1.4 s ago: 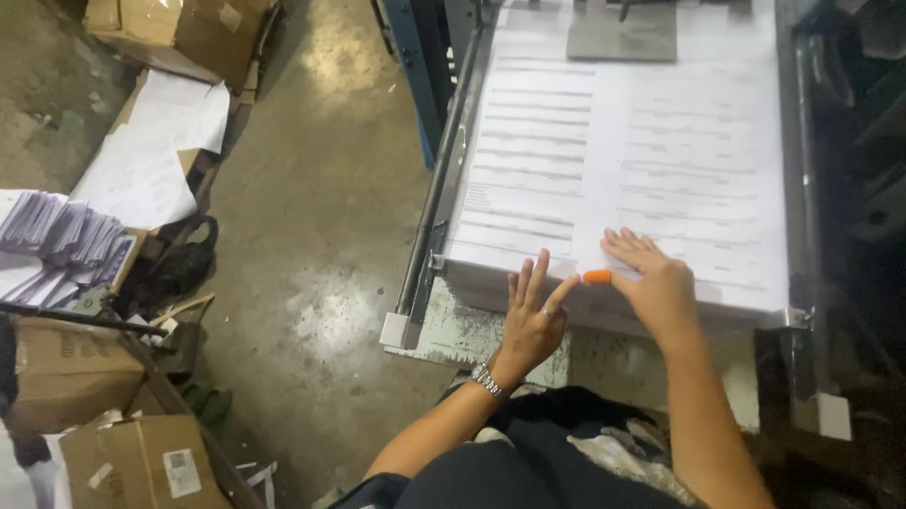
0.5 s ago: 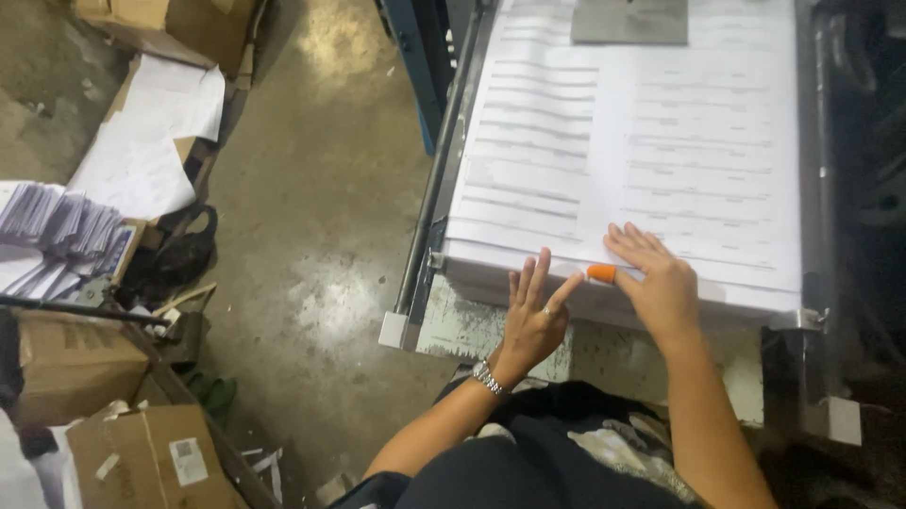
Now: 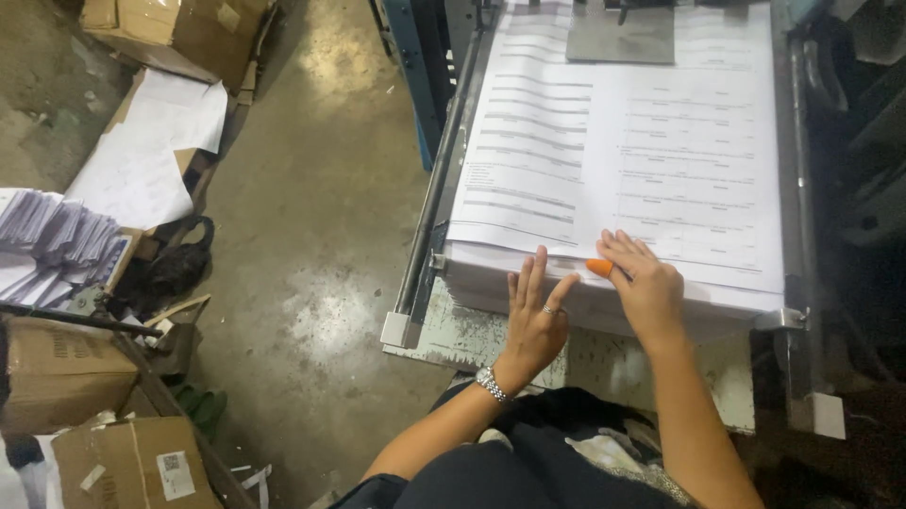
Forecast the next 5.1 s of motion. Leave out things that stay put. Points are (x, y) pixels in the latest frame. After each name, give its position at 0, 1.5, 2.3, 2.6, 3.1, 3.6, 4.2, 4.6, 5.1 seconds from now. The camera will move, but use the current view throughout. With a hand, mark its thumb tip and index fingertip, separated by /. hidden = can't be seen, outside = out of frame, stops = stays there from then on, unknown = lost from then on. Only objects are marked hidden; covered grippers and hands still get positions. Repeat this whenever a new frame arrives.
white printed paper sheet: (617, 130) (619, 143) (620, 142) (620, 142) (620, 139) (620, 143) (616, 149) (620, 144) (620, 140)

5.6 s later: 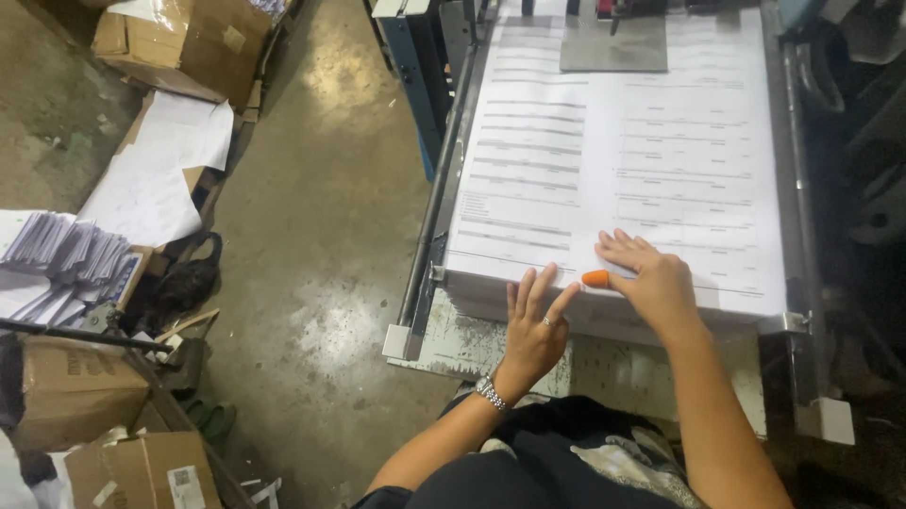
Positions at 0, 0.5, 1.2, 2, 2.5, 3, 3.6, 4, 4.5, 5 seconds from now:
right hand: (594, 275)/(594, 247) (609, 254)/(600, 245) (609, 251)/(595, 244) (610, 259)/(596, 250) (599, 277)/(595, 253) (602, 268)/(598, 248) (615, 255)/(600, 243) (599, 272)/(600, 251) (599, 282)/(597, 254) (600, 270)/(598, 250)

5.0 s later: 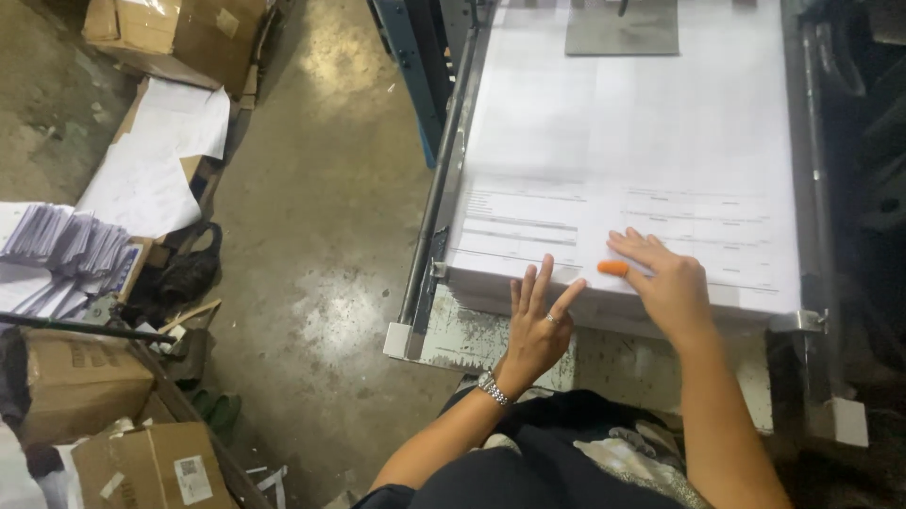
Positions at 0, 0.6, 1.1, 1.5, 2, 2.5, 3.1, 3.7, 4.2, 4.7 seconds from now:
right hand: (606, 265)/(605, 244) (619, 248)/(607, 241) (612, 258)/(603, 247) (611, 273)/(602, 246) (614, 255)/(606, 240) (607, 259)/(599, 247) (611, 269)/(598, 254) (607, 272)/(600, 248) (617, 253)/(609, 244) (619, 261)/(606, 251)

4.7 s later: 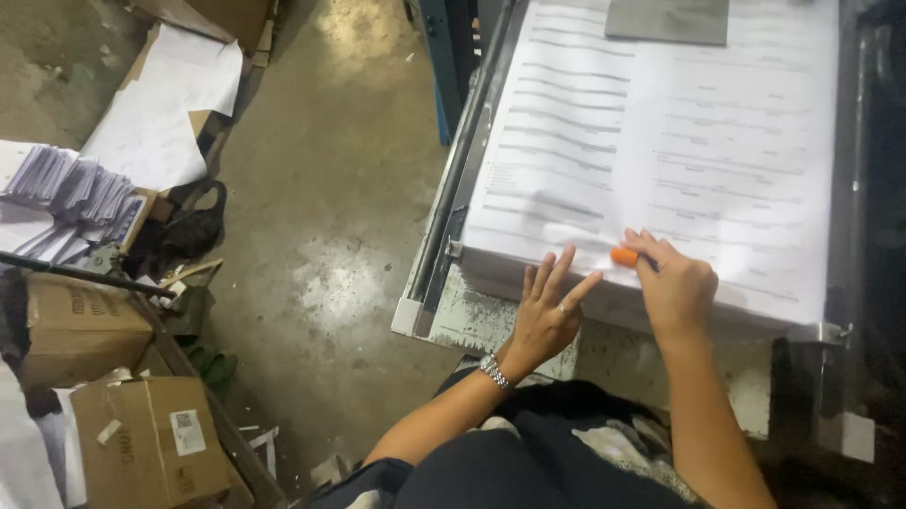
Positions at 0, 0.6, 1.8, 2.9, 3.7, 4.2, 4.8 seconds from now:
right hand: (638, 255)/(625, 244) (624, 262)/(616, 246) (618, 266)/(618, 238) (640, 252)/(625, 239) (622, 250)/(620, 232) (633, 249)/(618, 237) (642, 254)/(624, 242)

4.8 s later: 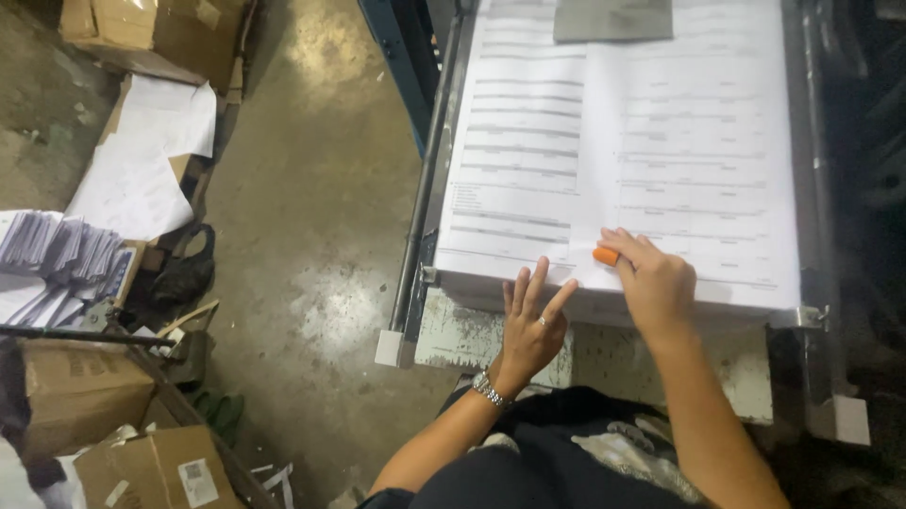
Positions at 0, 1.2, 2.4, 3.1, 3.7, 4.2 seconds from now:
right hand: (617, 254)/(597, 244) (617, 257)/(600, 243) (603, 270)/(597, 247) (612, 262)/(598, 242) (599, 277)/(597, 247) (612, 260)/(599, 243)

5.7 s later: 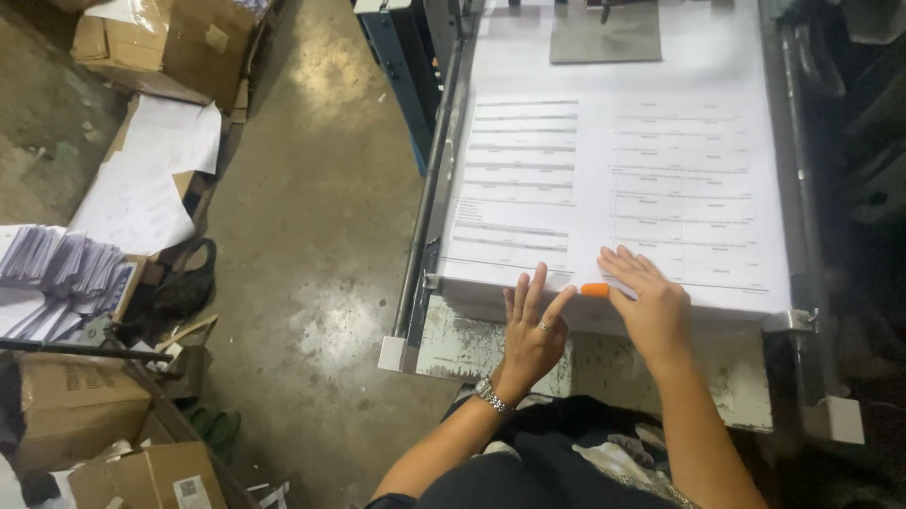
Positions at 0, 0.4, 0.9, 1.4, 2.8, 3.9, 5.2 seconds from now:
right hand: (603, 286)/(596, 261) (608, 269)/(599, 260) (600, 261)/(600, 256) (601, 263)/(600, 255) (640, 218)/(642, 202) (601, 283)/(594, 237) (596, 263)/(593, 235)

